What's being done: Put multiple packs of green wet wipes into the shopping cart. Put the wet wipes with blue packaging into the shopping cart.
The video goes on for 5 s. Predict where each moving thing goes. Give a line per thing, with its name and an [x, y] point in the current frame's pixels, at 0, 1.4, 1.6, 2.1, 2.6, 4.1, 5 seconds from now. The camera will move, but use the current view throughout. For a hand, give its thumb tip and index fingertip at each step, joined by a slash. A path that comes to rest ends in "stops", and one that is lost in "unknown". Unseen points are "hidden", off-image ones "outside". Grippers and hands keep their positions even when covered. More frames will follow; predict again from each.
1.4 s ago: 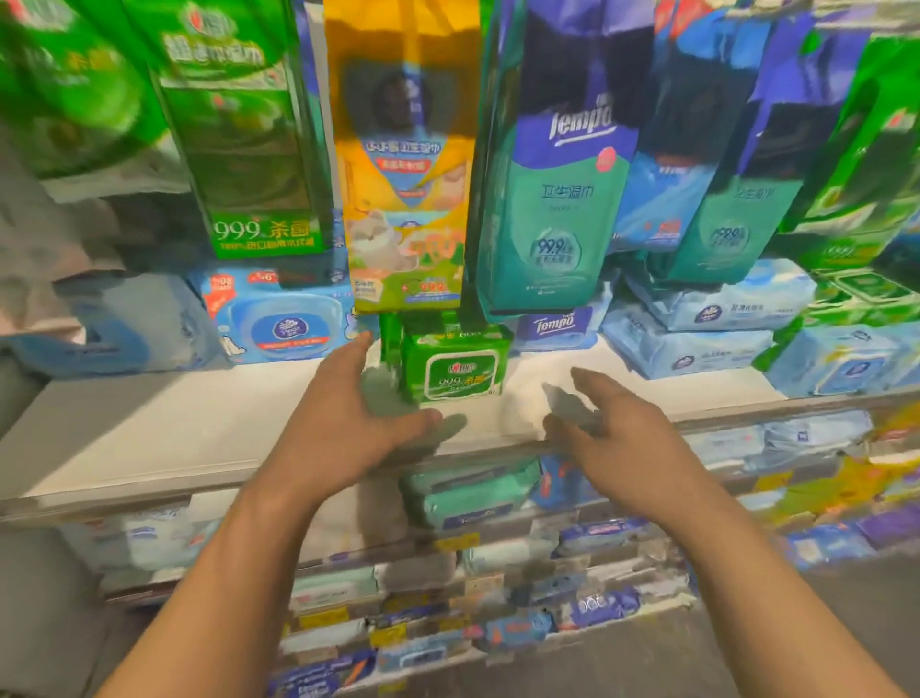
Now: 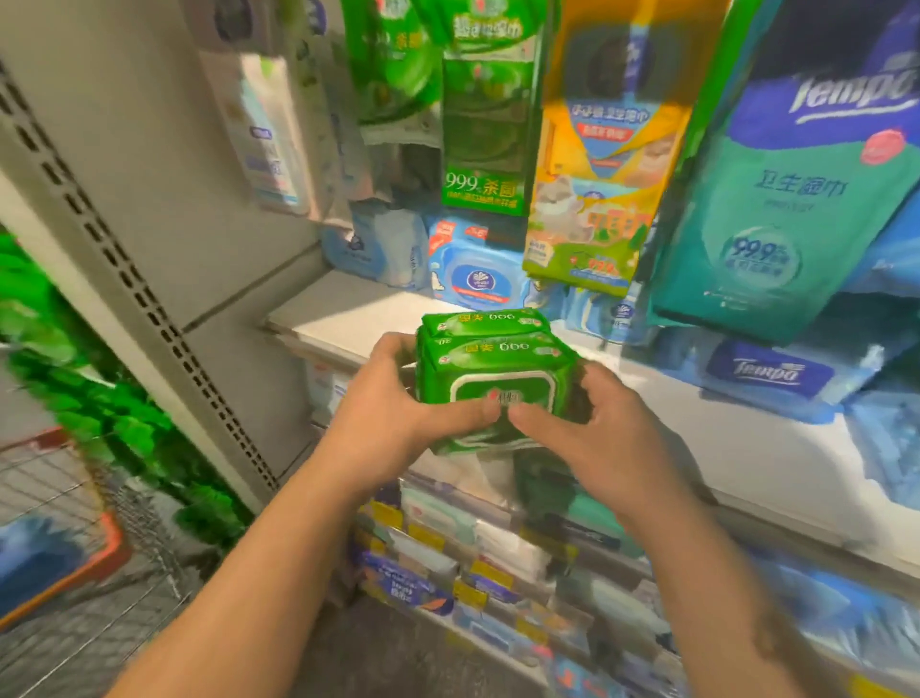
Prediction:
stack of small green wet wipe packs: [493, 377] outside outside outside [62, 503] outside hidden
left hand: [494, 414]/[443, 358] outside outside outside [70, 516]/[75, 509] outside outside
right hand: [504, 407]/[522, 376] outside outside [2, 502]/[37, 488] [58, 510]/[84, 501] outside outside

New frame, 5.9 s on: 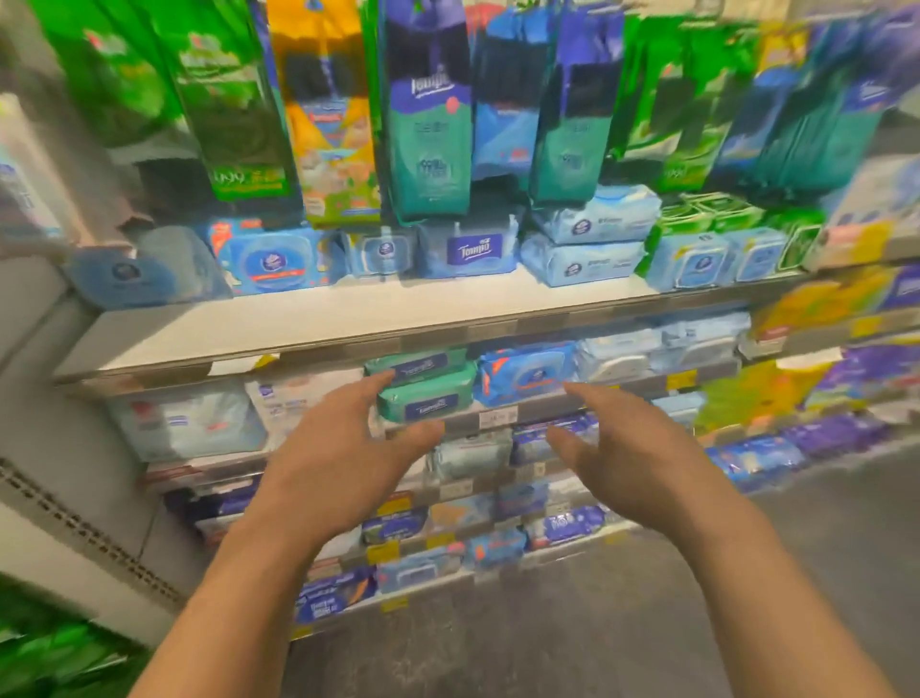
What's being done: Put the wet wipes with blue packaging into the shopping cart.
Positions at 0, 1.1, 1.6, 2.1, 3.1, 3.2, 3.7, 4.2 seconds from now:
stack of large light blue wet wipe packs: [592, 236] [592, 236] [592, 236] [597, 235] [577, 248] [577, 247] [596, 255] [627, 272]
left hand: [439, 415]/[395, 358] [534, 255]/[516, 241] [558, 262]/[532, 253] [559, 256]/[542, 271] [522, 224]/[542, 238] [525, 218]/[550, 232] [575, 230]/[596, 228] [605, 234]/[615, 233]
right hand: [547, 427]/[560, 378] [607, 282]/[627, 264] [630, 243]/[641, 235] [618, 241]/[640, 219] [644, 200]/[600, 215] [639, 198]/[597, 210] [637, 209]/[633, 221] [673, 211]/[626, 220]

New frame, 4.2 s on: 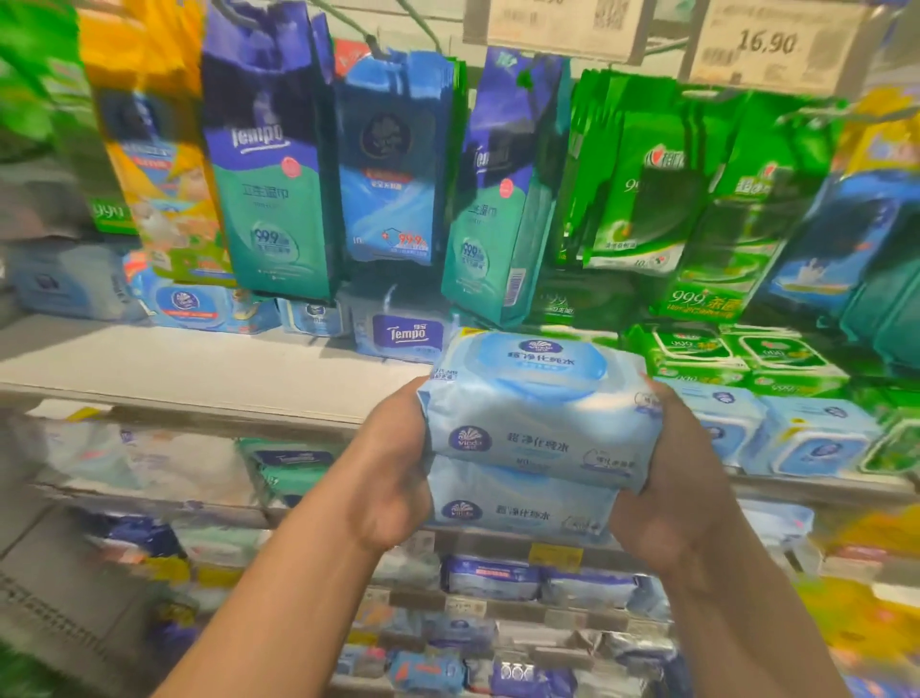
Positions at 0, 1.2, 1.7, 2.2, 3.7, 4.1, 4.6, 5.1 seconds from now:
stack of large light blue wet wipe packs: [539, 432] outside outside outside outside outside outside outside
right hand: [617, 365]/[546, 359] outside outside outside outside outside outside outside

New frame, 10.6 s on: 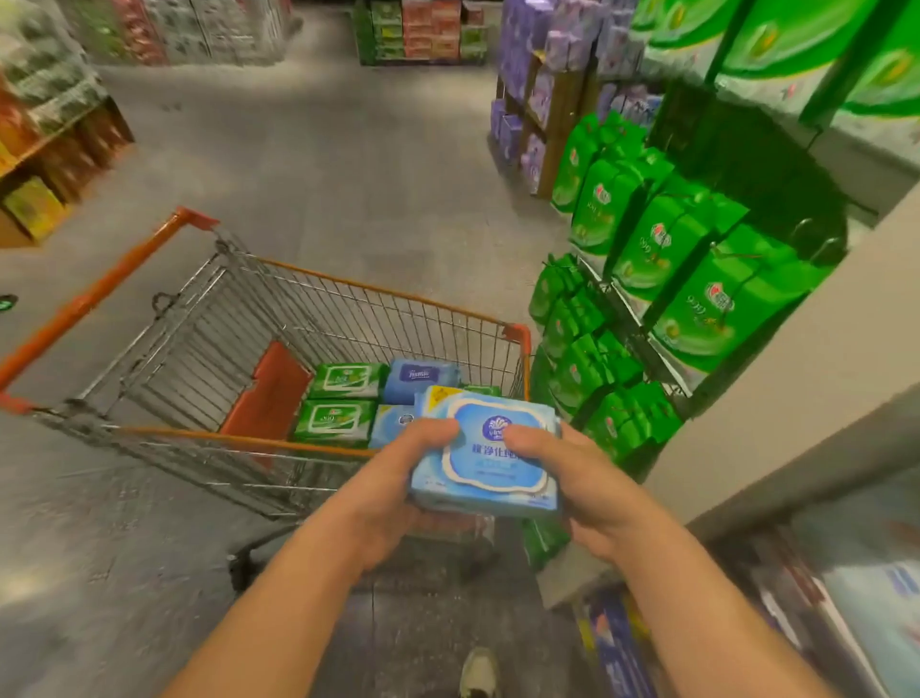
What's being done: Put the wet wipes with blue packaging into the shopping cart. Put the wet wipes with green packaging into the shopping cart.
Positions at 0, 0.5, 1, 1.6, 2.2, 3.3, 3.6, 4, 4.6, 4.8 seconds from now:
small light blue wet wipe pack: [489, 449] [459, 373] [458, 373] [476, 416] [475, 421] [470, 433] stops
left hand: [464, 436]/[482, 439] [449, 367]/[451, 372] [455, 368]/[452, 372] [474, 411]/[474, 420] [474, 422]/[465, 427] [410, 273]/[387, 251] [412, 272]/[404, 242] [491, 332]/[502, 274] outside outside
right hand: [497, 443]/[494, 421] [454, 371]/[461, 375] [453, 377]/[466, 377] [467, 401]/[485, 413] [476, 426]/[480, 423] [470, 285]/[496, 277] [495, 310]/[545, 294] [594, 410]/[677, 394] outside outside

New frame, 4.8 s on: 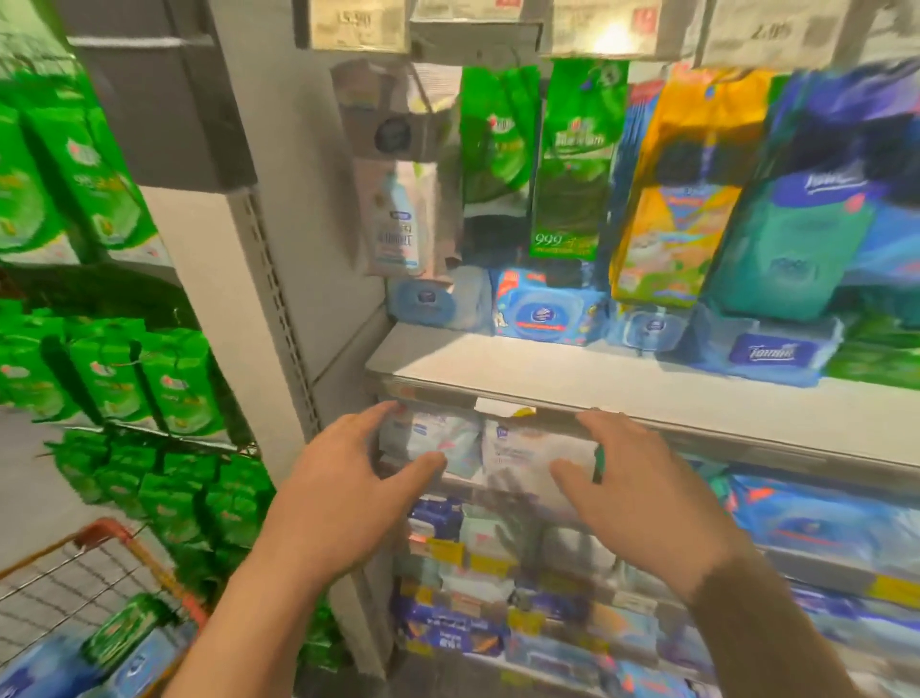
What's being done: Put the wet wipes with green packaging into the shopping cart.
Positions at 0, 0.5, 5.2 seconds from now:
left hand: [442, 447]/[397, 386] [434, 349]/[405, 308] [470, 155]/[455, 83]
right hand: [554, 455]/[573, 411] [510, 359]/[530, 324] unknown

